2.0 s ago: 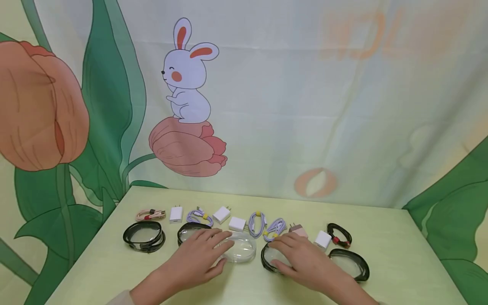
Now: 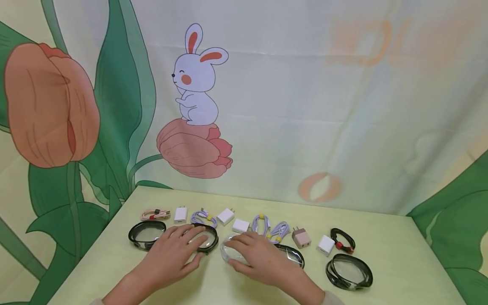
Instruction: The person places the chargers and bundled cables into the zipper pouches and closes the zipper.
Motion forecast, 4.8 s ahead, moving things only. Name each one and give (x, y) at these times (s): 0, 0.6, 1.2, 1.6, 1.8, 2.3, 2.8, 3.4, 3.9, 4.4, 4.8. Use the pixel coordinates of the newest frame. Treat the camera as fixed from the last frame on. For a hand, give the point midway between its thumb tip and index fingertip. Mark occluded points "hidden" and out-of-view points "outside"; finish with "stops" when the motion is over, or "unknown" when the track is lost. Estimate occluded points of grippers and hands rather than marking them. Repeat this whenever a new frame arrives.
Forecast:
left hand: (205, 235) (195, 231) (182, 226) (171, 224) (166, 224) (161, 224) (163, 217) (163, 216) (164, 220) (161, 223) (160, 224)
right hand: (224, 240) (218, 236) (206, 232) (197, 228) (195, 228) (184, 219) (182, 207) (175, 206) (170, 206) (161, 207) (160, 210)

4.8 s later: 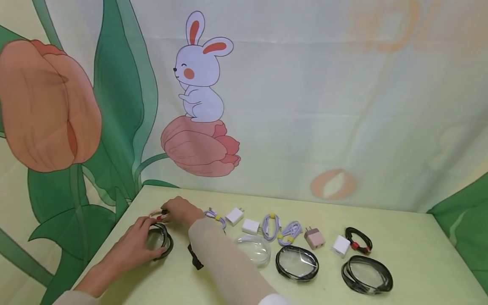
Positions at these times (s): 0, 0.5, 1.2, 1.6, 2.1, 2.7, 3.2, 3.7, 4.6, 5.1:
bundled pink cable: (159, 214) (158, 216) (157, 213) (164, 206) (168, 214) (174, 223) (173, 229) (174, 231) hidden hidden
right hand: (167, 210) (167, 212) (165, 208) (172, 202) (177, 208) (181, 215) (178, 220) (176, 223) (173, 231) (174, 232)

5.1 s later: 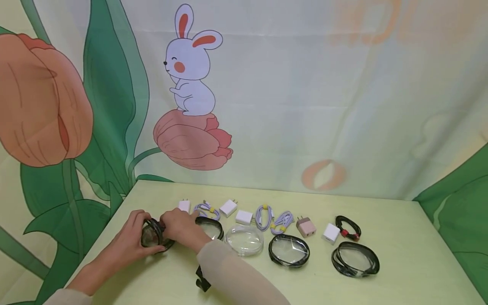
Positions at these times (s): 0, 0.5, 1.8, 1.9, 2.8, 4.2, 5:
white charger: (184, 206) (184, 206) (184, 206) (184, 206) (183, 210) (178, 210) (172, 213)
right hand: (169, 225) (167, 225) (181, 200) (183, 200) (182, 206) (176, 205) (172, 209)

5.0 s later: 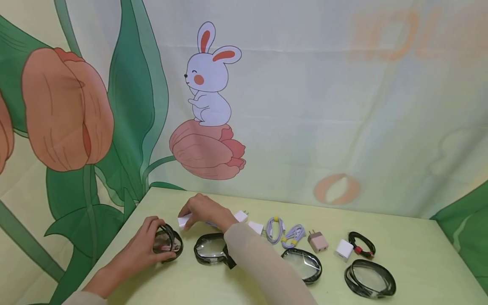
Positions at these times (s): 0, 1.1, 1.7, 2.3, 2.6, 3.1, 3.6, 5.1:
white charger: (185, 220) (176, 234) (168, 241) (168, 241) (168, 241) hidden hidden hidden
left hand: (174, 228) (172, 230) (169, 226) (171, 239) (173, 236) (174, 231) stops
right hand: (183, 217) (174, 223) (175, 216) (175, 216) (176, 217) (182, 231) (180, 233) (181, 237)

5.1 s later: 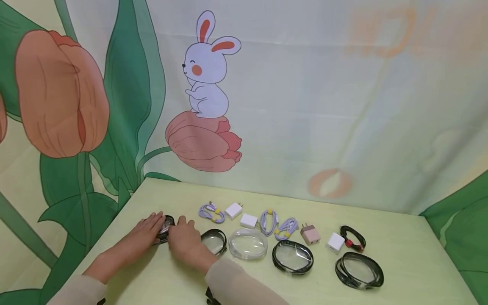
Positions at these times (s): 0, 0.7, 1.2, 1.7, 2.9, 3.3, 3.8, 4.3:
black-rimmed clear zipper pouch: (161, 229) (159, 234) (163, 241) (161, 232) (158, 230) (160, 231) (157, 230) (152, 228)
black-rimmed clear zipper pouch: (210, 243) (208, 249) (216, 242) (219, 230) (217, 228) (207, 227) (213, 229) (213, 229)
left hand: (167, 220) (165, 227) (169, 232) (170, 223) (169, 222) (172, 224) (169, 222) (163, 221)
right hand: (176, 229) (172, 237) (177, 239) (180, 230) (176, 227) (176, 231) (171, 229) (169, 224)

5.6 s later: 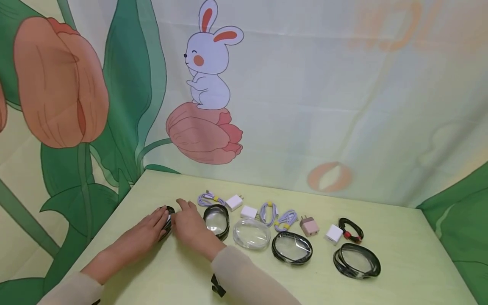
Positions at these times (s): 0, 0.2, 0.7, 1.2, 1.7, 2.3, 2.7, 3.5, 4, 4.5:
left hand: (169, 216) (165, 218) (170, 212) (168, 214) (174, 215) (174, 215) (172, 215) (174, 211) (189, 205) (215, 205)
right hand: (179, 218) (180, 213) (176, 218) (182, 213) (182, 214) (179, 216) (180, 216) (215, 199) (227, 201) (231, 200)

